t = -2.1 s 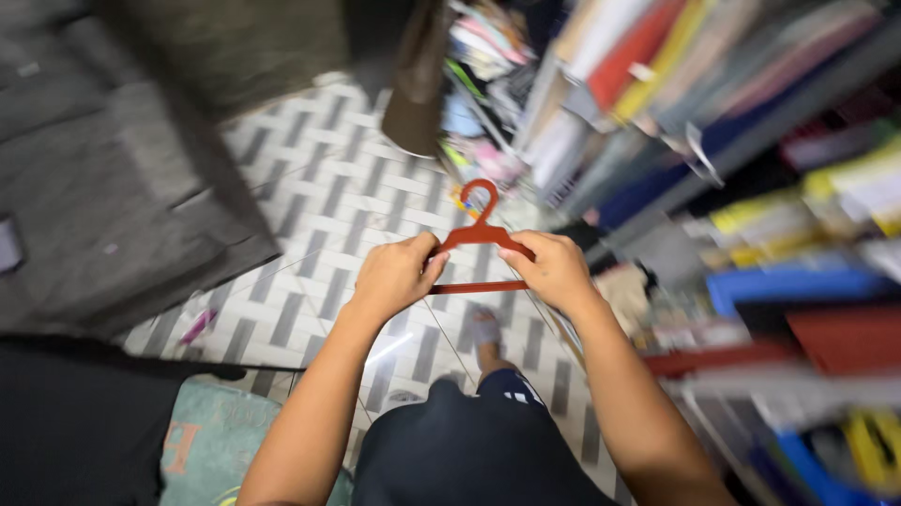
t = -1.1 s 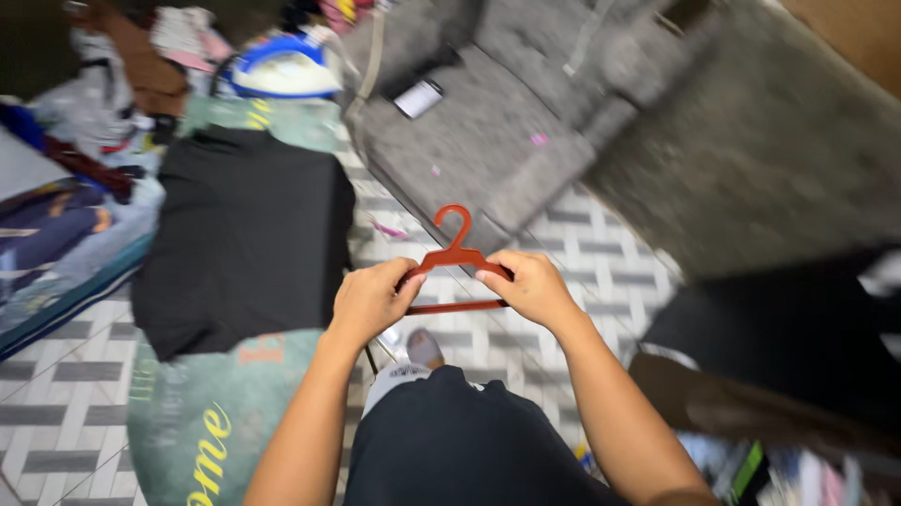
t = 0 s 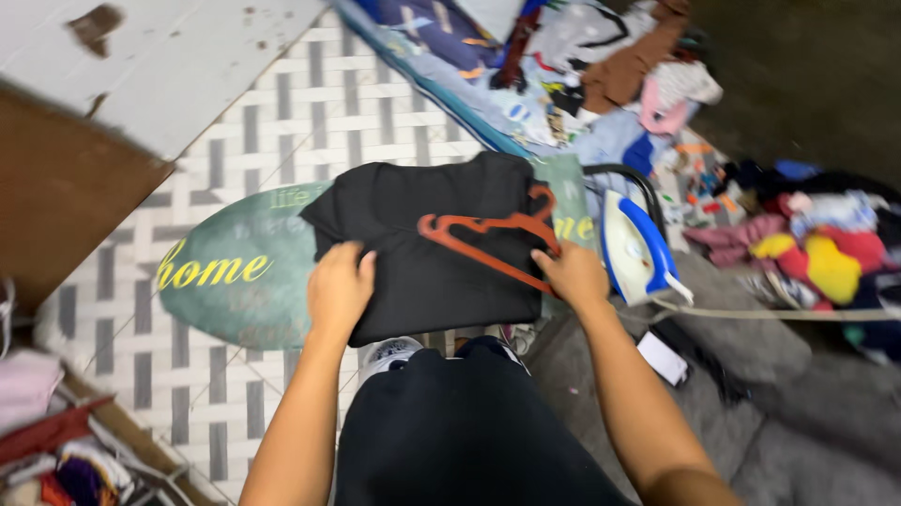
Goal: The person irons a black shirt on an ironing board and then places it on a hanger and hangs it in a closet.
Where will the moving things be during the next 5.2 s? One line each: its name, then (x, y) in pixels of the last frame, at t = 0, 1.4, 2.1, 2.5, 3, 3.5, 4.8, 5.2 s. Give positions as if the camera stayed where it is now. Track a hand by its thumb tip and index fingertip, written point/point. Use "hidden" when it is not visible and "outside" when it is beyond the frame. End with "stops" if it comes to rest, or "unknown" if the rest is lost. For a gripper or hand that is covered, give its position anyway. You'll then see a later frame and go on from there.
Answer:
red plastic hanger: (507, 242) (481, 207) (447, 200) (419, 210) (439, 212) (432, 198) (246, 366) outside
black shirt: (429, 250) (446, 267) (444, 268) (438, 271) (449, 270) (448, 271) (339, 362) outside
left hand: (374, 255)/(361, 246) (375, 211)/(366, 212) (376, 203)/(370, 210) (370, 216)/(357, 196) (389, 227)/(381, 217) (376, 217)/(369, 204) (201, 428)/(184, 418) outside
right hand: (535, 256)/(554, 255) (516, 206)/(531, 209) (476, 202)/(489, 201) (443, 212)/(454, 209) (504, 201)/(488, 186) (502, 201)/(507, 187) (318, 325)/(311, 309) outside/(39, 505)

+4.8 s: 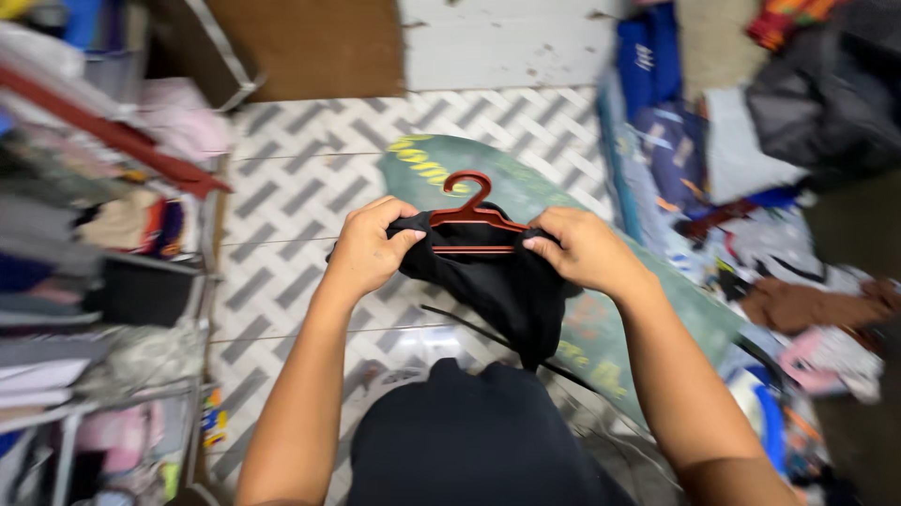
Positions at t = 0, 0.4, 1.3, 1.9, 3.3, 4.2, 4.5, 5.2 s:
red plastic hanger: (472, 226) (211, 214) outside outside outside hidden hidden hidden
black shirt: (493, 285) (280, 253) (61, 267) outside outside outside outside hidden
left hand: (418, 235)/(414, 220) (112, 292)/(74, 254) outside outside outside unknown
right hand: (531, 244)/(533, 232) (305, 199)/(307, 188) outside outside outside unknown

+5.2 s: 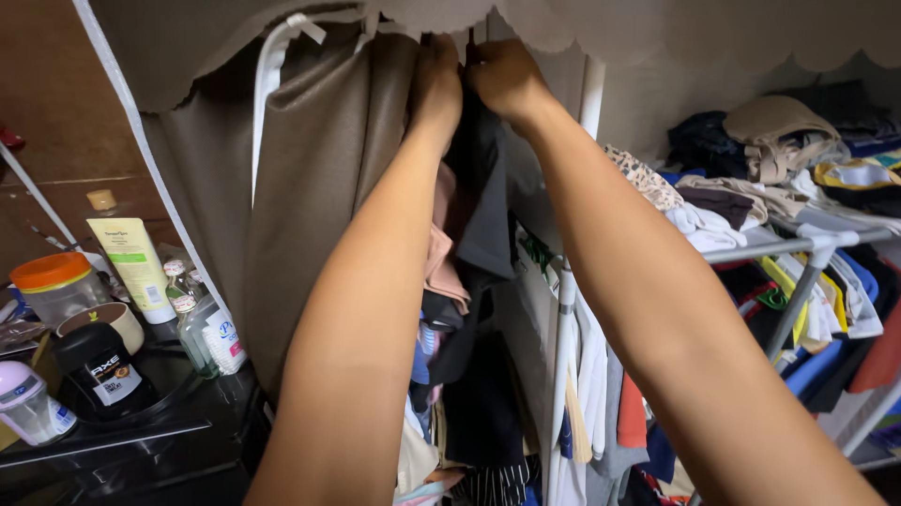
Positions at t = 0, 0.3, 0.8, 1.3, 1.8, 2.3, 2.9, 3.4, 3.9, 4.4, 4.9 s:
black shirt: (481, 218) (481, 205) (474, 210) (492, 281) stops
bunch of cream, pink and navy shirts on hangers: (718, 322) (718, 322) (718, 322) (718, 322) (718, 322) (718, 322) (718, 322) (698, 349) (691, 352) (719, 393) (759, 492)
left hand: (440, 40)/(452, 52) (427, 42)/(425, 32) (437, 46)/(427, 35) (484, 207)/(444, 152) (640, 382)/(628, 337) (739, 370)/(733, 342) (657, 330)/(647, 302) (665, 336)/(649, 304) (685, 327)/(676, 298) (678, 336)/(665, 308) (713, 349)/(700, 327)
right hand: (470, 72)/(465, 63) (463, 19)/(461, 12) (448, 11)/(449, 11) (510, 103)/(490, 88) (673, 341)/(656, 320) (767, 359)/(760, 337) (737, 305)/(734, 283) (668, 288)/(677, 263) (669, 262)/(667, 264) (694, 307)/(707, 298) (744, 404)/(752, 400)

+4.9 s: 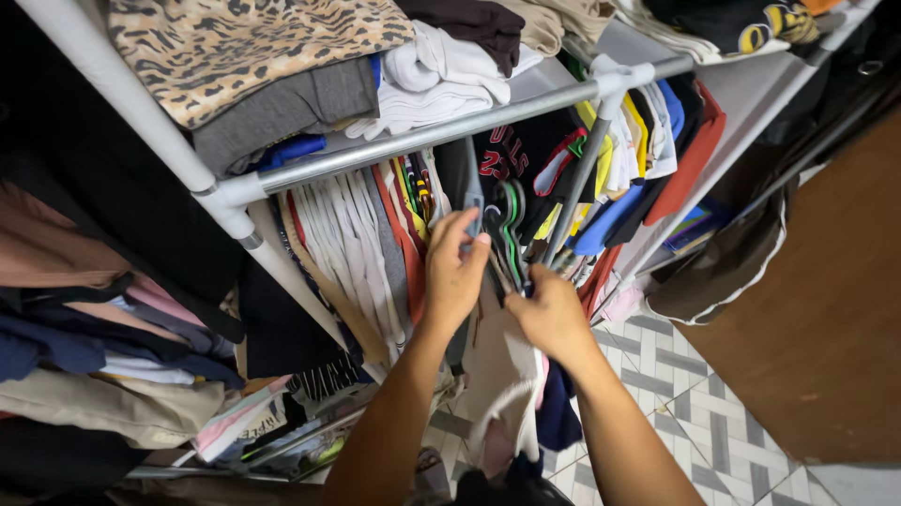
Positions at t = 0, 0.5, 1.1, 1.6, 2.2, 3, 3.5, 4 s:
bunch of cream, pink and navy shirts on hangers: (514, 379) (521, 496) outside outside (105, 156) (68, 101) (61, 99) outside
left hand: (485, 240)/(475, 213) (540, 355)/(508, 318) (333, 483)/(319, 405) outside outside outside outside outside
right hand: (510, 297)/(524, 287) (525, 427)/(538, 408) outside/(312, 456) outside outside outside outside outside

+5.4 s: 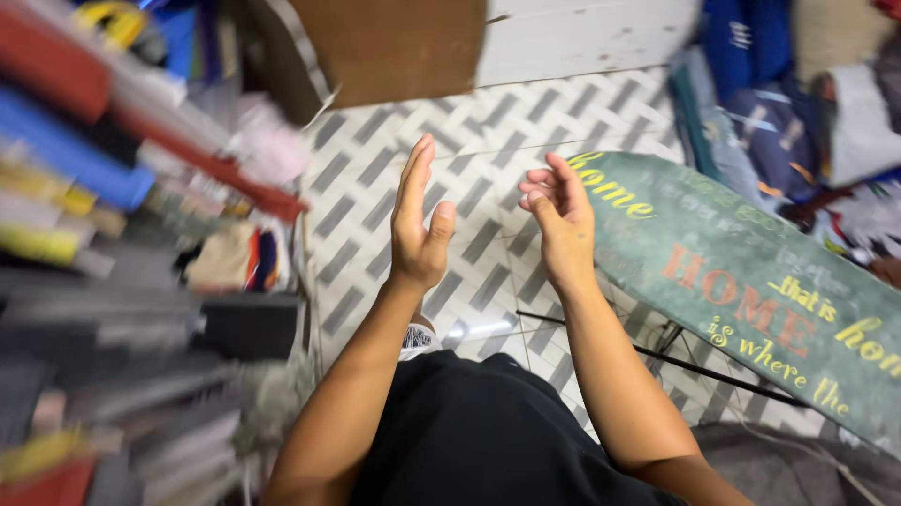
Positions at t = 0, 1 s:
left hand: (448, 204)/(426, 147) outside
right hand: (537, 194)/(548, 157) outside

